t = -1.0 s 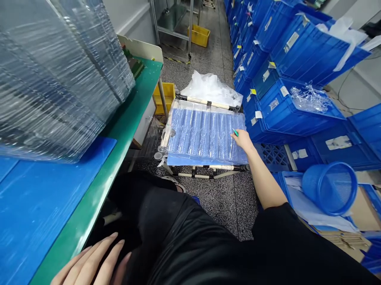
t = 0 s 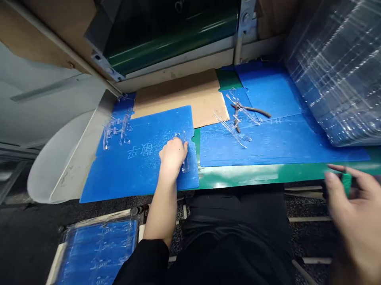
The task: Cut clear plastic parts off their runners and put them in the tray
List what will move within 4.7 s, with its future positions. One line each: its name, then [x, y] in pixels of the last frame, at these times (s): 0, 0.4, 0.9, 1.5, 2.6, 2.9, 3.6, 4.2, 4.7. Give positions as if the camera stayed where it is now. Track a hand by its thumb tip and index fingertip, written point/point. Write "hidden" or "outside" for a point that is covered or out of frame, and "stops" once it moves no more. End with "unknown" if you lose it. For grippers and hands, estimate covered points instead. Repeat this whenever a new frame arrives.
green utility knife: [346, 182] [249, 164] [233, 179] [233, 190] [223, 196] [225, 202] [233, 182] [231, 185] [227, 190]
clear plastic part: [185, 154] [191, 158] [205, 181] [205, 186] [210, 199] [212, 202] [217, 206] [221, 207] [180, 180]
left hand: [184, 143]/[180, 147] [193, 161]/[195, 155] [206, 184]/[211, 181] [209, 187]/[211, 184] [203, 194]/[217, 205] [204, 197]/[217, 209] [212, 204]/[222, 211] [215, 207]/[222, 216] [171, 169]/[167, 163]
right hand: [315, 172]/[320, 163] [249, 168]/[243, 161] [236, 185]/[226, 176] [237, 196]/[229, 186] [232, 204]/[218, 188] [234, 209]/[218, 191] [236, 191]/[226, 178] [212, 195]/[218, 195] [212, 193]/[214, 188]

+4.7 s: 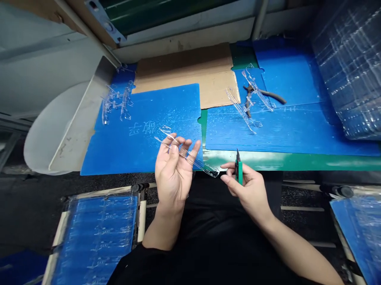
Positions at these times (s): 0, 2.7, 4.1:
green utility knife: [239, 169] [204, 107] [204, 107]
grey-handled cutting pliers: [256, 95] [256, 95] [296, 88]
clear plastic part: [242, 112] [242, 112] [167, 106]
clear plastic part: [259, 92] [259, 92] [211, 74]
clear zigzag plastic runner: [250, 103] hidden [194, 99]
right hand: [221, 172]/[222, 168] [234, 111]/[223, 100] [278, 108]/[277, 107]

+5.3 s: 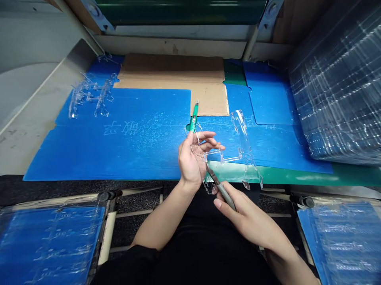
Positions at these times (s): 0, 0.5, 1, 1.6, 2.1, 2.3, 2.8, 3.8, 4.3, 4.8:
grey-handled cutting pliers: [219, 187] [219, 184] [225, 184] [256, 182] [282, 202] [281, 204] [253, 183] [237, 185] [261, 174] [281, 187]
clear plastic part: [204, 158] [206, 159] [215, 161] [227, 141] stops
clear plastic part: [246, 149] [250, 152] [259, 157] [271, 153] [271, 153] [273, 153] [242, 146] [229, 158] [248, 154] [252, 145]
clear zigzag plastic runner: [226, 157] [229, 160] [236, 162] [257, 149] [257, 149] [259, 150] [265, 148] [253, 164] [279, 155] [283, 130]
left hand: [191, 129]/[212, 136] [195, 131]/[218, 138] [208, 131]/[228, 140] [238, 123]/[229, 129] [274, 139]/[274, 138] [279, 151]/[287, 149] [260, 143]/[245, 153] [235, 156]/[227, 168] [270, 150]/[253, 159] [269, 136]/[261, 133]
right hand: [214, 199]/[217, 202] [215, 198]/[213, 199] [222, 199]/[224, 205] [255, 196]/[253, 199] [289, 220]/[279, 222] [287, 225]/[278, 226] [250, 197]/[246, 199] [234, 201]/[233, 203] [259, 185]/[257, 189] [283, 198]/[278, 201]

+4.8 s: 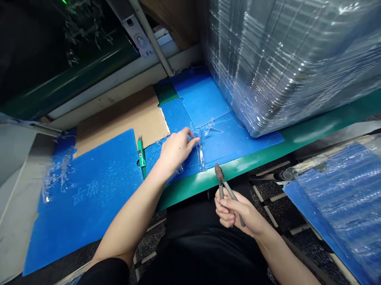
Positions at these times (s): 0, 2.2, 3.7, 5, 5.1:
green utility knife: [141, 151] [120, 159] [167, 210] [158, 216] [158, 217]
grey-handled cutting pliers: [223, 184] [213, 112] stops
clear plastic part: [200, 150] [96, 203] [147, 209] [153, 215] [155, 217]
left hand: [200, 139]/[194, 139] [49, 210]/[67, 191] [138, 212]/[142, 207] [130, 220]/[145, 223] [132, 222]/[148, 223]
right hand: [218, 199]/[221, 202] [111, 156]/[121, 156] [157, 216]/[153, 204] [161, 220]/[147, 210] [164, 221]/[147, 211]

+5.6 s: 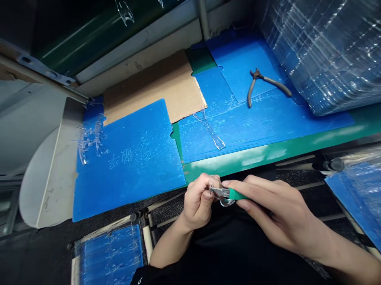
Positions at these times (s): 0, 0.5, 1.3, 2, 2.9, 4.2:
green utility knife: [233, 195] [237, 195] [249, 182] [273, 184] [235, 197] [261, 181]
clear plastic part: [217, 194] [220, 195] [197, 169] [203, 171] [180, 188] [231, 199]
left hand: [212, 195]/[216, 198] [214, 196]/[222, 198] [168, 161]/[171, 155] unknown
right hand: [242, 199]/[225, 184] [246, 202]/[229, 188] [227, 183]/[231, 176] [238, 176]/[238, 176] [236, 206]/[226, 196] [240, 182]/[236, 172]

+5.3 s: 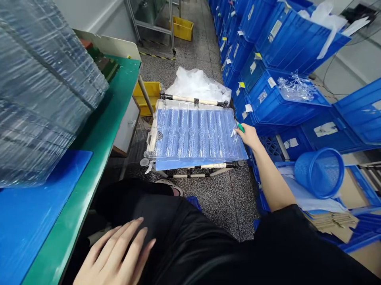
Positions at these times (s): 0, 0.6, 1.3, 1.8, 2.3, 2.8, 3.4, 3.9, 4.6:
green utility knife: [240, 127] [201, 149] [35, 247] outside hidden hidden hidden hidden hidden
left hand: [147, 238]/[150, 229] outside outside unknown

